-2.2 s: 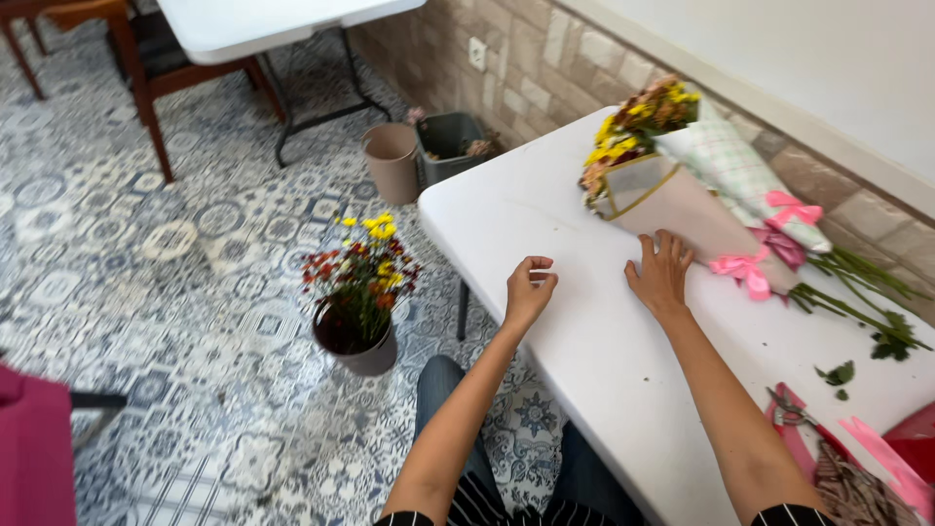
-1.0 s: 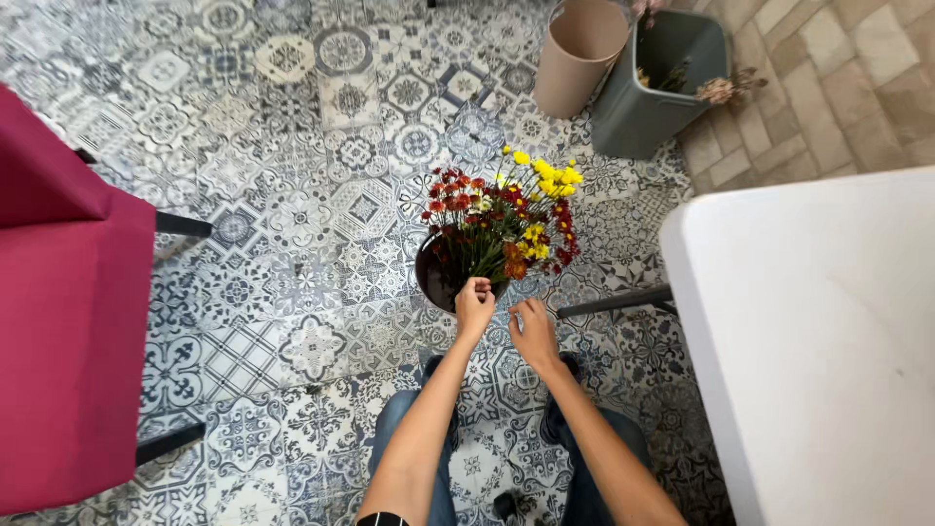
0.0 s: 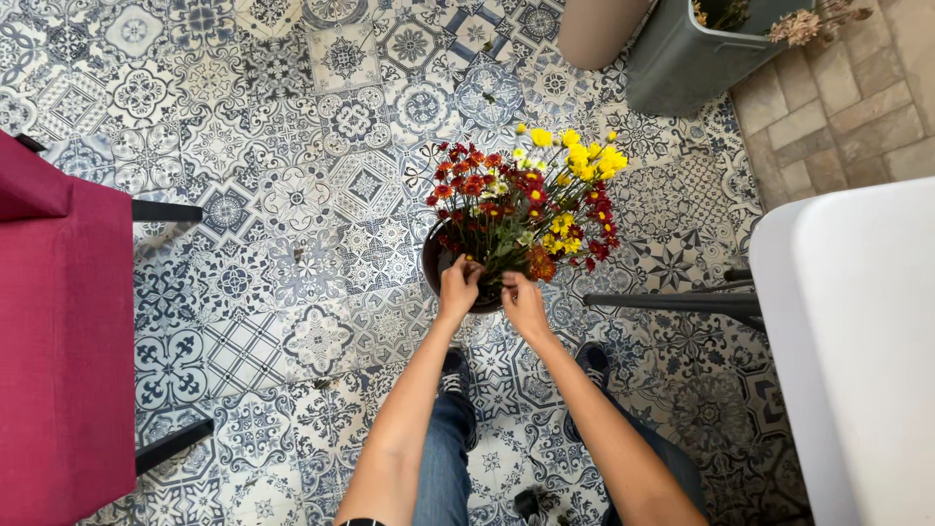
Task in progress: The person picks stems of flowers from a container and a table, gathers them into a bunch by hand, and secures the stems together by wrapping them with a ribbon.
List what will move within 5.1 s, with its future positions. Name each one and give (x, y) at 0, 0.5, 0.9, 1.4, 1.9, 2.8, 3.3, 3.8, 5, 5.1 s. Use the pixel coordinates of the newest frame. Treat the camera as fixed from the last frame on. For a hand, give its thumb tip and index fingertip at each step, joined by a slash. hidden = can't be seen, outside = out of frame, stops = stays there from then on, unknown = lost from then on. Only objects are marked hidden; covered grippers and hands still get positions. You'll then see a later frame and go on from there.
dark red and white flower stems: (514, 219) (468, 261) (469, 261) (484, 253) (464, 270) (484, 270) (500, 280) (540, 304) outside outside
left hand: (481, 271)/(482, 267) (464, 292)/(467, 290) (479, 297)/(459, 261) (477, 304)/(481, 288) (468, 310)/(470, 298) (507, 302)/(504, 301) (502, 317)/(506, 307) (602, 448)/(571, 487) outside outside
right hand: (503, 290)/(499, 276) (475, 282)/(477, 253) (491, 284)/(484, 281) (501, 311)/(502, 292) (530, 298)/(530, 288) (513, 340)/(517, 344) (538, 313)/(532, 302) (601, 381)/(595, 375) outside outside

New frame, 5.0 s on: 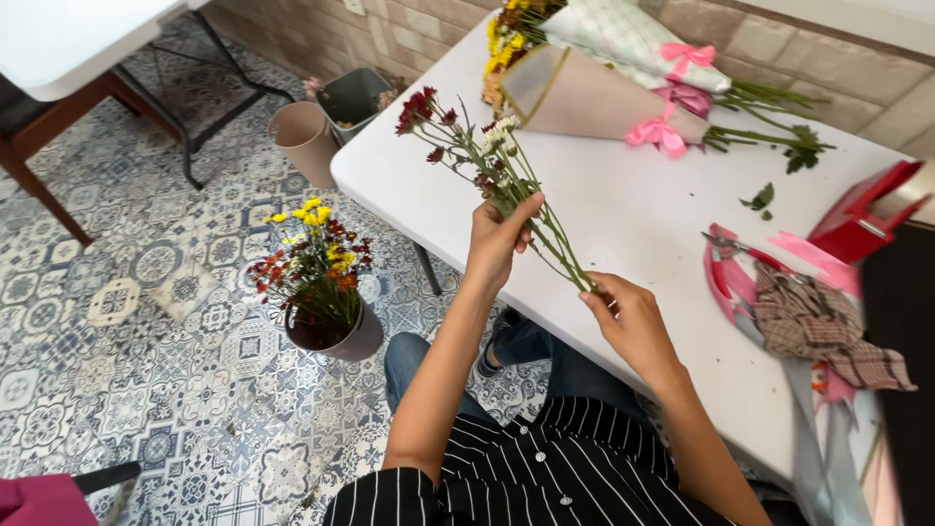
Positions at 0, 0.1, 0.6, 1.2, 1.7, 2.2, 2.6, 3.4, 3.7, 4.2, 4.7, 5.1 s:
dark red and white flower stems: (519, 205) (536, 208) (573, 210) (587, 207) (603, 204) stops
yellow flower stems: (310, 234) (310, 234) (310, 234) (310, 234) (310, 234) (310, 234) (310, 234) (310, 234) (307, 234) (305, 246) (297, 253) (285, 274)
left hand: (542, 200)/(534, 212) (554, 196)/(547, 208) (566, 204)/(547, 207) (551, 213)/(552, 212) (503, 225)/(503, 222) (377, 271)/(380, 268) (324, 287)/(327, 285) (315, 270)/(310, 268) (306, 280)/(309, 281) (300, 292)/(300, 292) (297, 300)/(291, 295) (293, 310)/(289, 304)
right hand: (583, 295)/(583, 272) (602, 288)/(600, 270) (628, 240)/(623, 233) (631, 227)/(630, 214) (555, 237)/(551, 223) (387, 278)/(381, 274) (337, 295)/(329, 289) (332, 285)/(322, 277) (332, 286)/(323, 277) (322, 293)/(325, 292) (327, 281)/(332, 266) (312, 303)/(315, 277)

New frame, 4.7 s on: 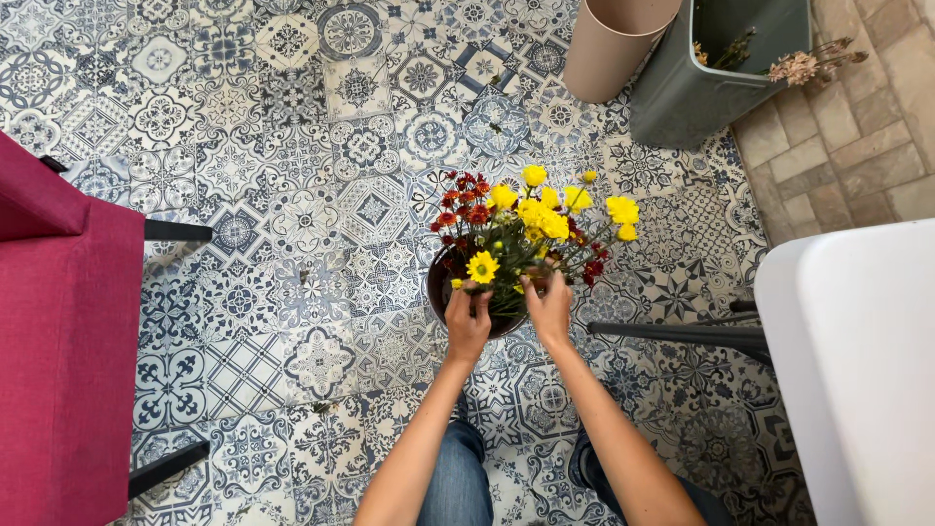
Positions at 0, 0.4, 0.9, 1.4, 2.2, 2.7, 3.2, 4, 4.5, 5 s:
yellow flower stems: (538, 237) (506, 261) (517, 268) (534, 282) (700, 458) outside outside outside outside outside
left hand: (485, 289)/(483, 278) (473, 307)/(475, 296) (487, 320)/(487, 304) (477, 334)/(470, 293) outside/(653, 483) outside unknown
right hand: (529, 278)/(549, 261) (494, 298)/(522, 262) (510, 303)/(496, 296) (497, 331)/(507, 311) (601, 521)/(665, 469) outside outside outside outside outside

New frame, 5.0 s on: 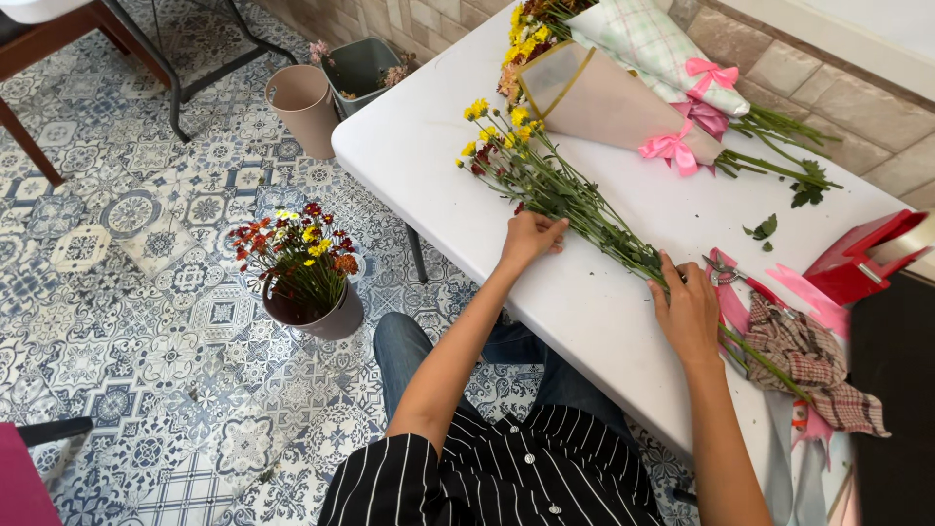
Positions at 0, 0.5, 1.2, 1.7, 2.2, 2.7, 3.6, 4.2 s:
yellow flower stems: (599, 222) (606, 246) stops
orange-red flower stems: (256, 245) (256, 245) (256, 245) (256, 245) (262, 251) (269, 276) (270, 285) (270, 263)
left hand: (566, 224)/(558, 229) (515, 238)/(514, 233) (333, 293)/(337, 288) (284, 284)/(289, 279) (273, 268)/(265, 273) (272, 296)/(277, 301) (276, 287)/(277, 283) (253, 304)/(244, 286)
right hand: (651, 281)/(662, 256) (568, 266)/(576, 244) (343, 307)/(333, 292) (298, 290)/(285, 282) (302, 280)/(293, 278) (300, 287)/(294, 283) (297, 308)/(296, 305) (270, 279)/(261, 280)

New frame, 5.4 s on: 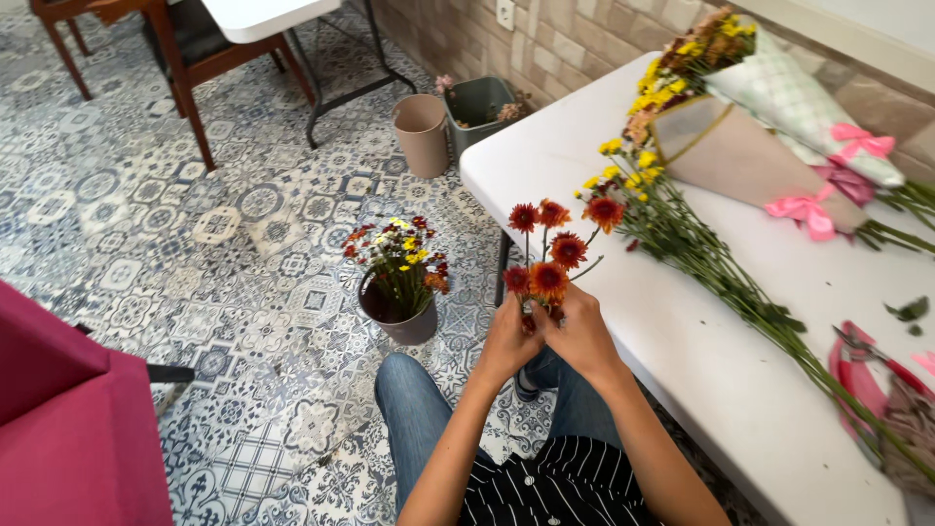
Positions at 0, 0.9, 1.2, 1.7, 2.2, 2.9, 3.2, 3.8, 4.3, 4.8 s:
yellow flower stems: (719, 270) (719, 270) (719, 270) (719, 270) (719, 270) (771, 286) (747, 281) (740, 276) (738, 281) (733, 284)
orange-red flower stems: (552, 266) (607, 255) (642, 263) (675, 282) (678, 279) (699, 271) (695, 269) (700, 265) (690, 261) (687, 268)
plaid cloth: (909, 431) (909, 431) (909, 431) (909, 431) outside outside outside (819, 365) (816, 363) (897, 375)
left hand: (544, 320)/(535, 274) (655, 284)/(648, 249) (671, 279)/(674, 259) (685, 274)/(689, 265) (690, 262)/(688, 264) (706, 258)/(704, 262) (700, 258)/(699, 264) (716, 262)/(716, 265) (707, 255)/(710, 260) (701, 259)/(698, 264)
right hand: (531, 298)/(536, 298) (678, 368)/(685, 337) (703, 402)/(710, 371) (771, 417)/(780, 401) (910, 408)/(921, 395) outside outside (811, 375)/(830, 358) (806, 390)/(831, 390) (921, 386)/(904, 397)

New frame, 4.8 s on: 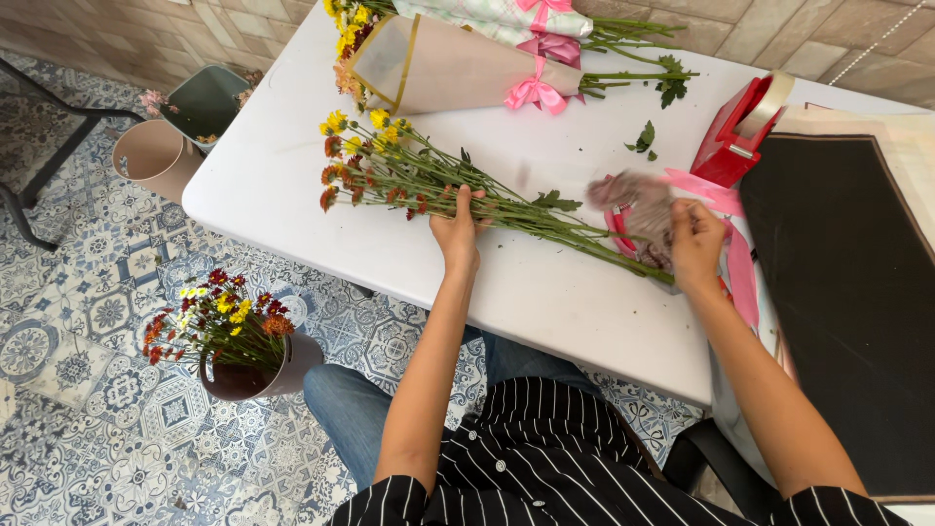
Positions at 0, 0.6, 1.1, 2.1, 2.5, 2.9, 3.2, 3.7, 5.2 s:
plaid cloth: (643, 212) (595, 246) (603, 237) (616, 217) (626, 210) (622, 224) (621, 215) (623, 223) (616, 226)
left hand: (467, 187)/(469, 191) (472, 183)/(476, 188) (520, 223)/(466, 177) (519, 210)/(478, 182) (520, 212)/(475, 182) (491, 195)/(481, 210) (529, 210)/(500, 244) (565, 222)/(568, 220) (568, 238)/(568, 242)
right hand: (668, 204)/(662, 218) (625, 251)/(610, 244) (601, 244)/(604, 218) (637, 190)/(632, 190) (642, 155)/(635, 164) (601, 206)/(602, 198) (609, 192)/(607, 176) (612, 196)/(605, 182) (584, 206)/(583, 205)

